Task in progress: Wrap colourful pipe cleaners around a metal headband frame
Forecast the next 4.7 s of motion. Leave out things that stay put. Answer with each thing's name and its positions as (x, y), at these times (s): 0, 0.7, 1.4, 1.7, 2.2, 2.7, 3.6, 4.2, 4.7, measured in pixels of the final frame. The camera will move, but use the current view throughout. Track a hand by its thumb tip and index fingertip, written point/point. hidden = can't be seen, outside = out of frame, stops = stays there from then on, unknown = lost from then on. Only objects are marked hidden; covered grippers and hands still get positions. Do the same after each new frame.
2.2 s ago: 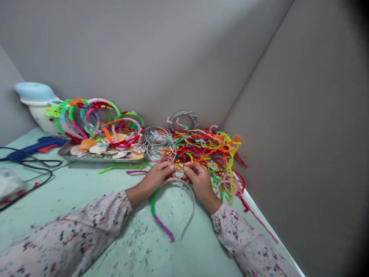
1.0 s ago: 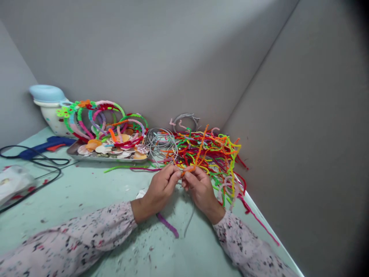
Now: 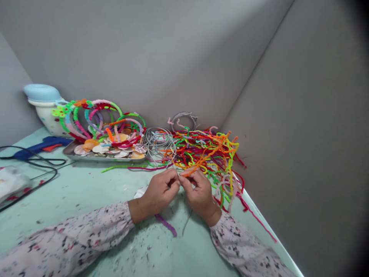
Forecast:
orange pipe cleaner: (201, 162) (202, 157) (202, 158) (202, 157) (202, 155) (201, 154) (197, 152) stops
left hand: (178, 181)/(175, 188) (180, 179)/(180, 188) (185, 182)/(184, 180) (182, 180)/(181, 174) (180, 176)/(183, 177) (187, 182)/(186, 186) (188, 183)/(185, 186) (189, 183)/(188, 183) (189, 183)/(187, 187)
right hand: (182, 178)/(180, 178) (189, 171)/(186, 178) (190, 170)/(188, 177) (188, 171)/(186, 177) stops

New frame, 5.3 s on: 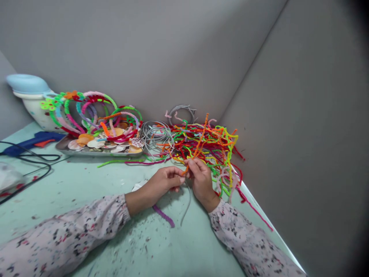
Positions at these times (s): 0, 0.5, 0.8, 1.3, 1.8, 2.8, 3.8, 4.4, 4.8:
left hand: (187, 180)/(186, 178) (184, 175)/(182, 178) (178, 175)/(180, 178) (178, 180)/(179, 183) (179, 182)/(181, 184) (187, 177)/(186, 181) (181, 171)/(180, 172) (185, 176)/(183, 176) (184, 172)/(181, 172)

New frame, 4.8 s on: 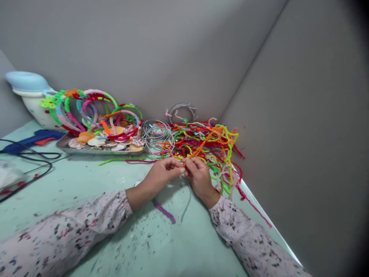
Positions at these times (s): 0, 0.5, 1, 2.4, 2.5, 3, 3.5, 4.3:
left hand: (185, 170)/(182, 169) (178, 166)/(179, 168) (182, 167)/(180, 174) (184, 167)/(185, 171) (185, 167)/(184, 168) (186, 173)/(186, 175) stops

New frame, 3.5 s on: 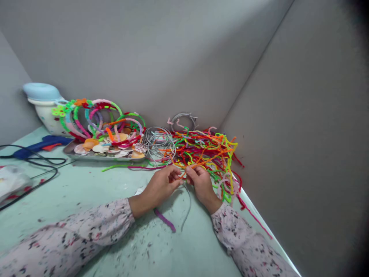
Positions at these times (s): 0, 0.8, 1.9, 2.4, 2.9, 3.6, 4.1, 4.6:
orange pipe cleaner: (193, 165) (194, 166) (197, 165) (196, 167) (195, 165) (189, 170) stops
left hand: (183, 182)/(182, 175) (185, 181)/(185, 184) (186, 179)/(184, 185) (185, 182)/(188, 186) (186, 181)/(187, 186) (185, 181)/(185, 186) (187, 181)/(187, 185) (186, 181)/(184, 183)
right hand: (187, 167)/(187, 172) (189, 167)/(189, 173) (198, 163)/(192, 169) (198, 163)/(193, 168) (188, 171)/(185, 176) (187, 172)/(184, 177) (190, 169)/(185, 174) (186, 172)/(187, 179)

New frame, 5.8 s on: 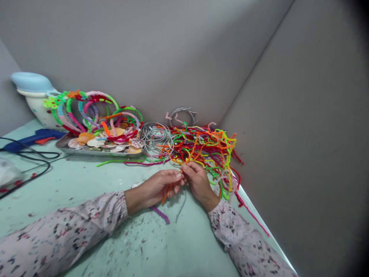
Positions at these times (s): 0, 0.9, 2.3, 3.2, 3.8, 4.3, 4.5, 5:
right hand: (184, 166)/(183, 172) (184, 166)/(181, 169) (186, 164)/(183, 168) (189, 164)/(186, 166) (187, 162)/(185, 165) (190, 162)/(190, 165) (189, 162)/(187, 164) (188, 162)/(184, 164)

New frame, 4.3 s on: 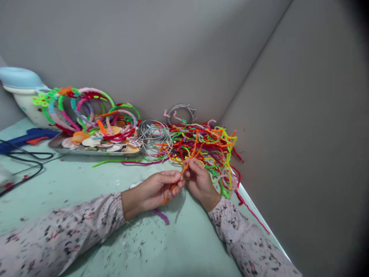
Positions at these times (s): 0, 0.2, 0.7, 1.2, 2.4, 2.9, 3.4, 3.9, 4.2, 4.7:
orange pipe cleaner: (183, 171) (184, 170) (181, 172) (183, 174) (185, 173) (185, 175) (185, 173) (185, 174) (188, 176) (190, 175)
left hand: (182, 179)/(183, 180) (181, 175)/(184, 178) (180, 175)/(180, 177) (185, 177)/(188, 179) (185, 179)/(181, 182) (184, 182)/(187, 182) (185, 183)/(179, 175) (182, 178)/(178, 182) (189, 184)/(186, 190) (190, 183)/(188, 187)
right hand: (189, 161)/(189, 164) (189, 161)/(187, 163) (187, 161)/(183, 164) (189, 160)/(187, 163) (193, 158)/(191, 162) (195, 158)/(193, 160) (198, 155)/(195, 158) (198, 155)/(197, 158) (199, 156)/(198, 158) (201, 154)/(199, 157)

